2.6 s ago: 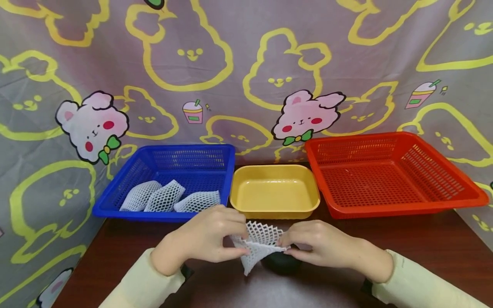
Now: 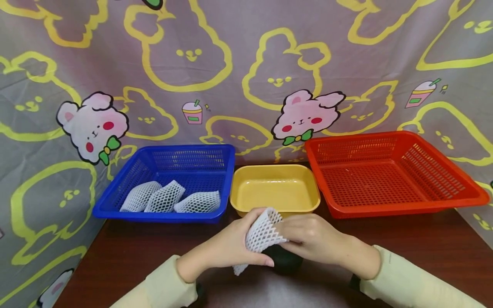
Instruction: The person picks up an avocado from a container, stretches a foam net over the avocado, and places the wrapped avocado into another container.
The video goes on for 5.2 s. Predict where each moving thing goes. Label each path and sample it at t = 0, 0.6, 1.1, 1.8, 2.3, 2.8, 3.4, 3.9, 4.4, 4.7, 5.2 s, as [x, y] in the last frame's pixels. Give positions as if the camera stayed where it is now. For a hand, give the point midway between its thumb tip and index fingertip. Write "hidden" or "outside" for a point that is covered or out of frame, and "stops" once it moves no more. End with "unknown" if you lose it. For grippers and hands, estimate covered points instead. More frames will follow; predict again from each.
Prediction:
white foam net sleeve: [260, 235] [247, 236] [242, 240] [241, 249] [245, 252] [256, 252] [266, 251] [270, 253] [269, 254] [263, 252] [260, 254]
left hand: [272, 235] [255, 238] [250, 244] [246, 252] [249, 257] [264, 256] [274, 253] [277, 255] [275, 258] [264, 253] [261, 257]
right hand: [272, 242] [281, 239] [286, 246] [281, 259] [281, 259] [281, 256] [282, 254] [281, 259] [279, 258] [285, 253] [284, 255]

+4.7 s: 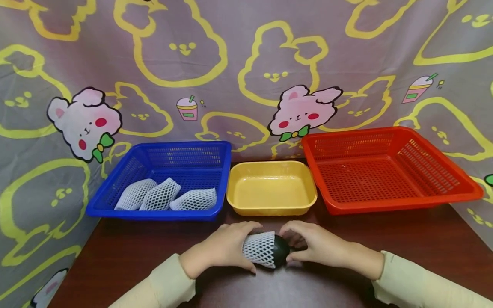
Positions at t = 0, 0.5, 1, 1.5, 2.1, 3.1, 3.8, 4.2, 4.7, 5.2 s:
white foam net sleeve: [260, 249] [257, 251] [265, 252] [274, 243] [269, 243] [274, 242] [271, 242] [273, 243] [271, 241] [265, 239]
dark green avocado: [274, 250] [272, 251] [272, 253] [274, 244] [268, 244] [272, 243] [269, 243] [272, 243] [270, 242] [265, 239]
left hand: [261, 250] [258, 254] [266, 254] [278, 246] [267, 246] [269, 244] [264, 244] [269, 244] [267, 243] [261, 241]
right hand: [282, 250] [281, 252] [283, 255] [286, 247] [287, 247] [290, 250] [294, 249] [294, 248] [299, 240] [302, 238]

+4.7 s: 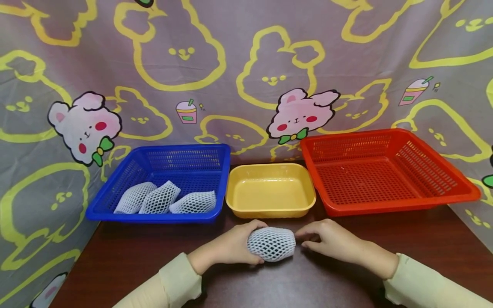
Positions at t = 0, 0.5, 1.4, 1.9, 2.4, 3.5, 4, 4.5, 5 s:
white foam net sleeve: [270, 244] [265, 241] [264, 238] [264, 236] [241, 209] [190, 174] [191, 174] [193, 179] [197, 180]
dark green avocado: [270, 245] [265, 242] [264, 239] [264, 237] [241, 210] [190, 175] [191, 174] [193, 179] [197, 180]
left hand: [266, 246] [261, 243] [260, 239] [259, 237] [238, 210] [186, 175] [185, 174] [188, 178] [192, 181]
right hand: [298, 242] [302, 240] [315, 227] [334, 207] [351, 194] [359, 183] [361, 182] [357, 183] [357, 184]

